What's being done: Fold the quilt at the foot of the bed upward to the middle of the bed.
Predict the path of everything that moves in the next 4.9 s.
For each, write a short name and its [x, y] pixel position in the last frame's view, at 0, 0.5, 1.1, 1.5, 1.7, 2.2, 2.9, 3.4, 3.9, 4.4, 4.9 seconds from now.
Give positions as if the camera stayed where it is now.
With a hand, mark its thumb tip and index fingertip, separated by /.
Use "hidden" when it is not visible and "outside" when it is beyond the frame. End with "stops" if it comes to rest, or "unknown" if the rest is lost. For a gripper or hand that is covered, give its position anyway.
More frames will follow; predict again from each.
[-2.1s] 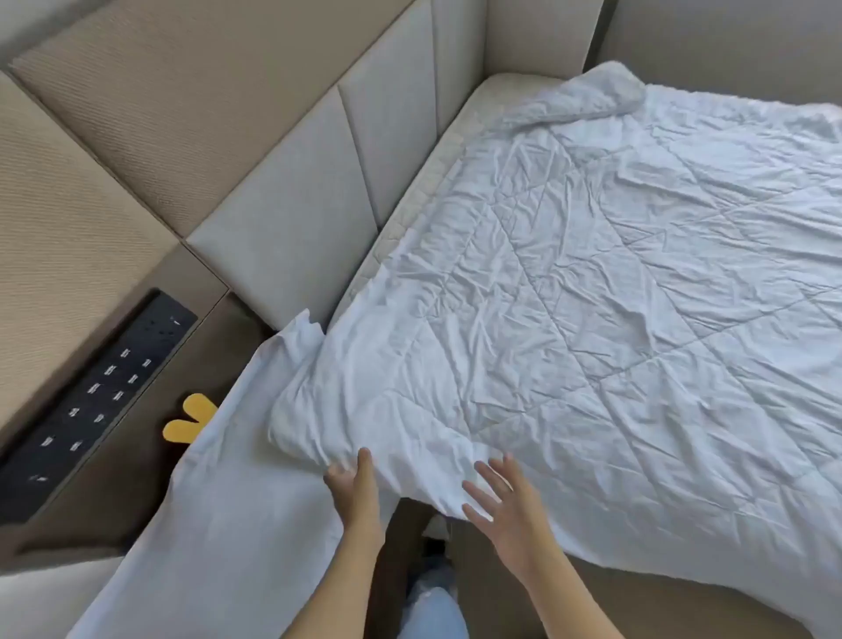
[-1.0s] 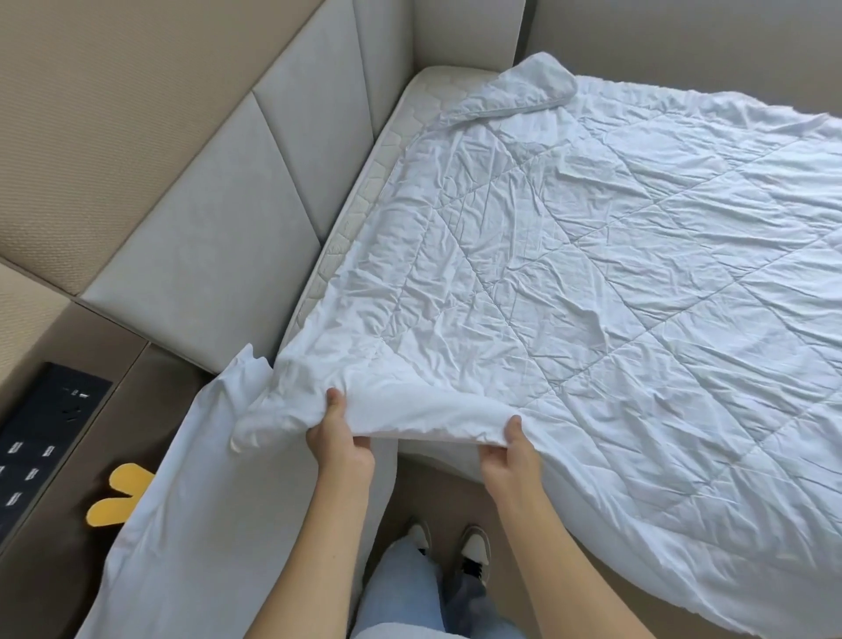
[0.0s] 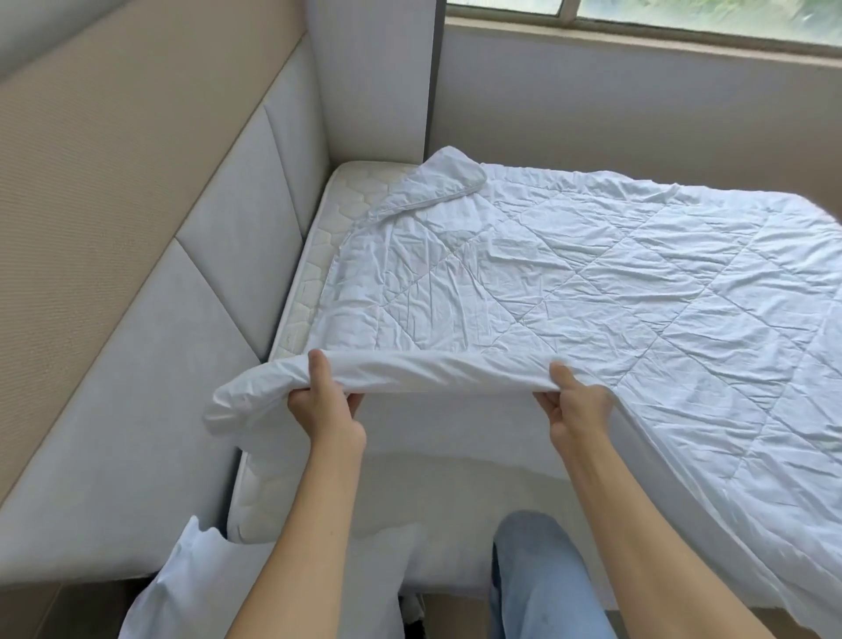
white quilt: [645, 349] [561, 274] [505, 257] [482, 268] [491, 272] [619, 327] [619, 327] [619, 327] [619, 327] [619, 327] outside
left hand: [320, 350]/[323, 354] [340, 244]/[337, 253] [370, 236]/[371, 240] [403, 277]/[388, 258] [406, 282]/[394, 267] [408, 333]/[395, 314] [526, 210]/[493, 135] outside/[833, 286] outside outside outside
right hand: [546, 361]/[552, 362] [516, 241]/[521, 242] [473, 246]/[474, 245] [437, 275]/[442, 256] [440, 281]/[443, 268] [453, 333]/[458, 327] [587, 225]/[623, 162] outside outside outside outside

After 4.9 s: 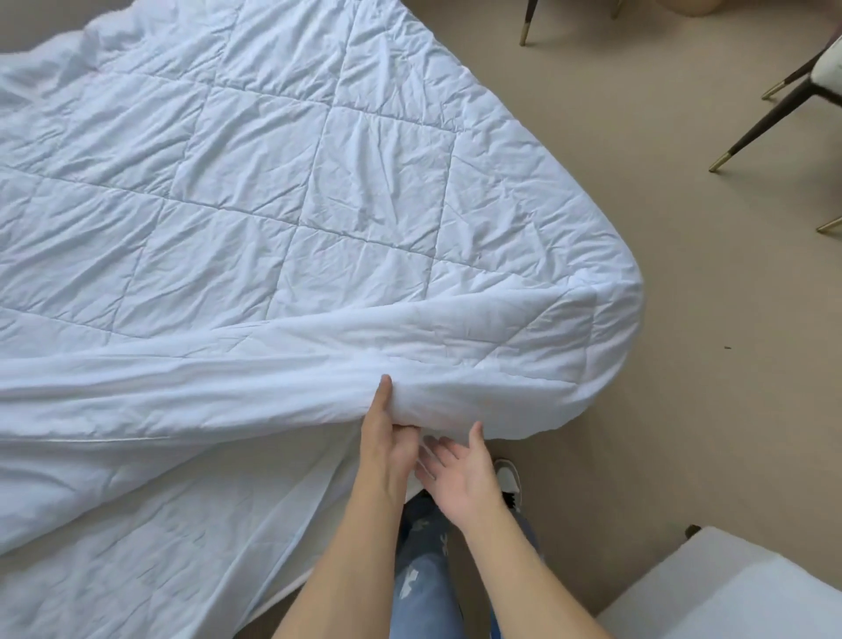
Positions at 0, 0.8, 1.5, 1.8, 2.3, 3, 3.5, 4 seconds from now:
white quilt: [250, 264] [234, 260] [211, 213] [231, 201] [256, 215] [235, 142] stops
left hand: [393, 374]/[412, 378] [342, 243]/[354, 239] [282, 55]/[286, 80] [268, 21]/[259, 27] [336, 122]/[310, 117] [379, 202]/[351, 186] [364, 227]/[340, 218] [294, 221]/[267, 216]
right hand: [475, 419]/[435, 431] [648, 179]/[628, 180] outside outside [389, 92]/[391, 69] [420, 142]/[421, 129] [428, 166]/[431, 149] [357, 142]/[364, 130]

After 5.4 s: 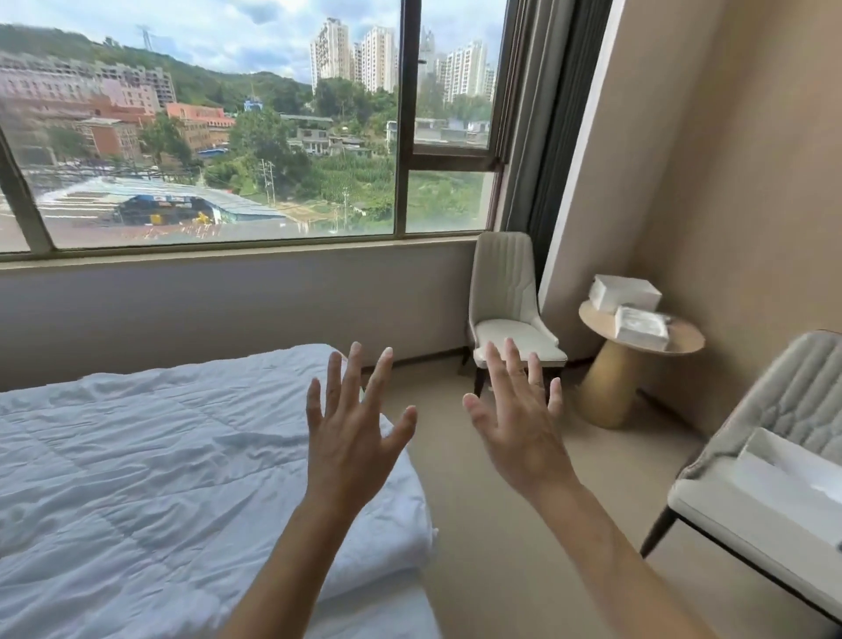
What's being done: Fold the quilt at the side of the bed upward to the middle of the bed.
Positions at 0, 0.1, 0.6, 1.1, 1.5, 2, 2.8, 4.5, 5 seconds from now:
white quilt: [171, 487] [171, 487] [171, 487] [171, 487] [171, 487] [171, 487] [171, 487] [232, 390] [215, 365]
left hand: [410, 408]/[385, 351] [479, 398]/[452, 343] [527, 320]/[507, 287] [468, 246]/[450, 224] [421, 227]/[406, 210] [334, 226]/[316, 217] [207, 237]/[185, 240] [306, 344]/[302, 349] [312, 332]/[312, 340]
right hand: [473, 393]/[488, 340] [539, 385]/[550, 335] [569, 311]/[575, 281] [492, 236]/[496, 217] [441, 220]/[442, 209] [350, 218]/[346, 207] [210, 229]/[191, 227] [254, 357]/[265, 357] [235, 351]/[242, 365]

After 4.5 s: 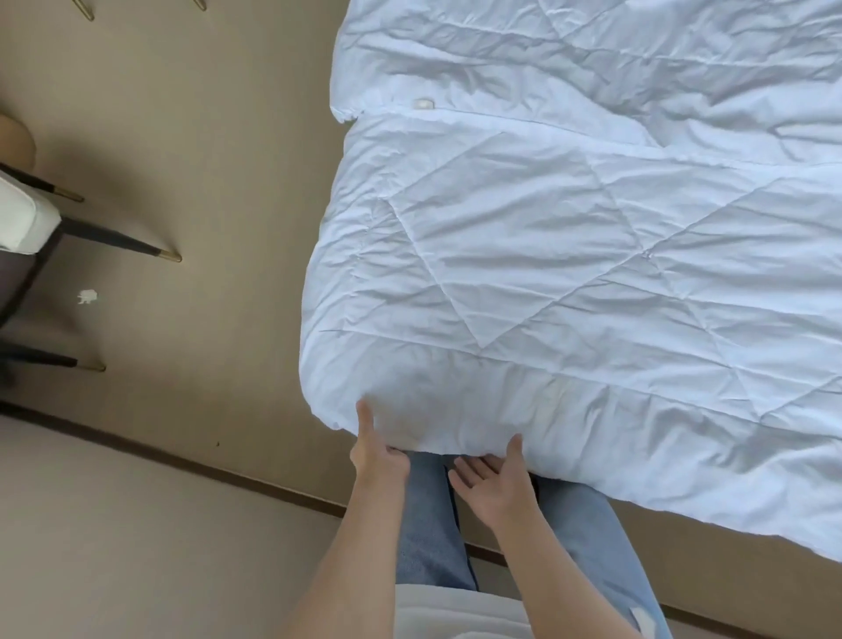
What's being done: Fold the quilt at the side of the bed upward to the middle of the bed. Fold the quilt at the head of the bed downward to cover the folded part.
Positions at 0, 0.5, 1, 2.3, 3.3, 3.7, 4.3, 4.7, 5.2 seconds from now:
white quilt: [618, 224] [701, 179] [762, 177] [577, 96] [721, 120] stops
left hand: [367, 388]/[382, 405] [350, 315]/[363, 318] unknown
right hand: [510, 431]/[474, 445] [597, 350]/[566, 353] [677, 216]/[634, 226] outside [631, 99]/[648, 72] [627, 120]/[657, 91] outside outside outside

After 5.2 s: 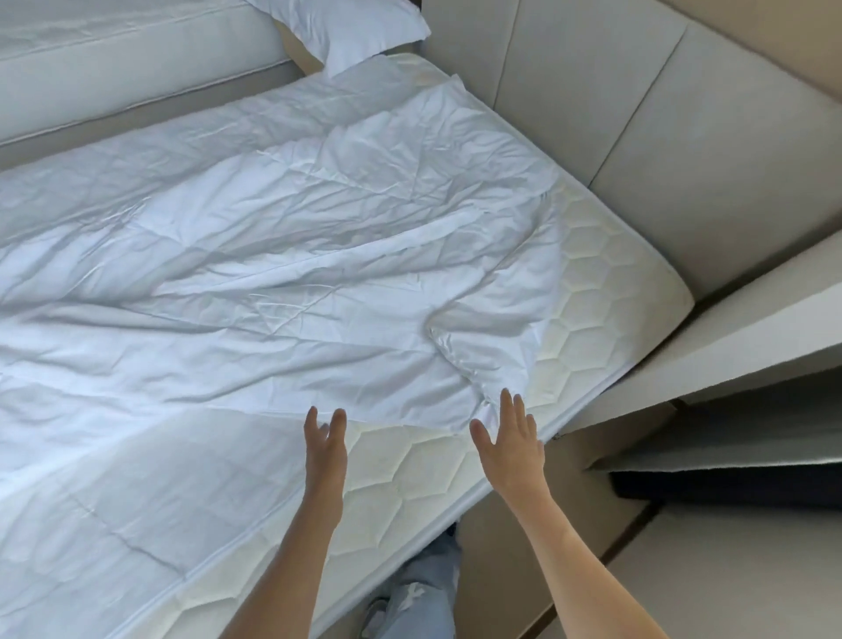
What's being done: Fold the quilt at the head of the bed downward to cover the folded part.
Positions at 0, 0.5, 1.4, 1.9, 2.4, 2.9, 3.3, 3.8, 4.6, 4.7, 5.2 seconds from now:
white quilt: [250, 283] [250, 283] [394, 261] [378, 244] [371, 193] [368, 160] [370, 192] [266, 356] stops
left hand: [339, 411]/[313, 406] [368, 373]/[351, 408] [400, 360]/[401, 362] [378, 336]/[378, 330] [358, 204]/[363, 198] [315, 107]/[315, 103] [355, 168]/[337, 155] [359, 163]/[341, 155] [244, 225]/[215, 226] [218, 239]/[189, 240] [193, 261]/[164, 260]
right hand: [475, 420]/[506, 390] [467, 385]/[500, 350] [583, 337]/[555, 346] [576, 307]/[566, 311] [557, 167]/[552, 174] [459, 67]/[461, 75] [417, 143]/[418, 126] [417, 140]/[418, 129] [310, 210]/[303, 199] [280, 226]/[267, 215] [222, 240]/[208, 225]

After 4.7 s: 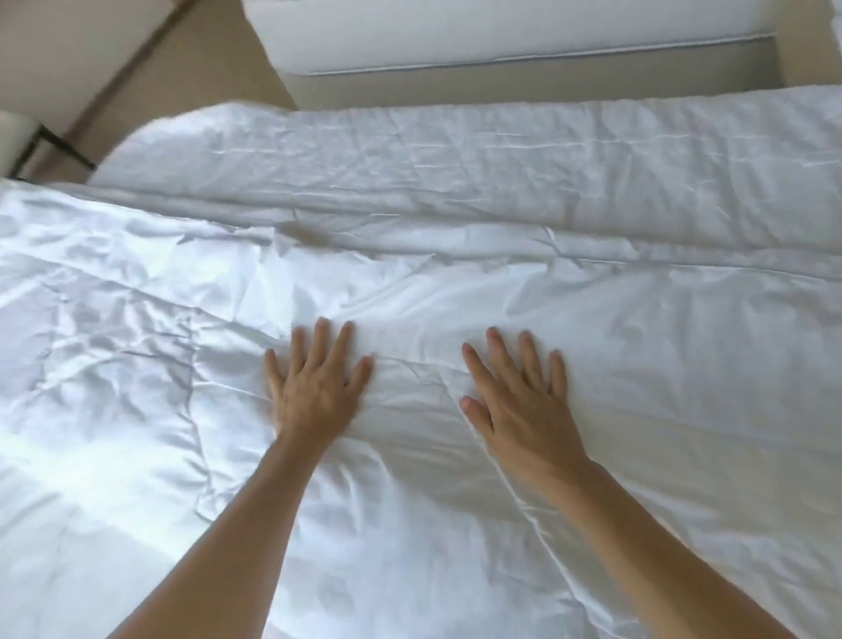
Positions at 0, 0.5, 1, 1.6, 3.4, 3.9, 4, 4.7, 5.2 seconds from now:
white quilt: [434, 422] [434, 422] [434, 422] [434, 422] hidden hidden [179, 514] [307, 446] [338, 451]
left hand: [368, 357]/[345, 324] [336, 349]/[317, 320] [354, 369]/[336, 338] outside unknown
right hand: [468, 401]/[474, 355] [394, 339]/[399, 302] [429, 390]/[433, 353] outside unknown

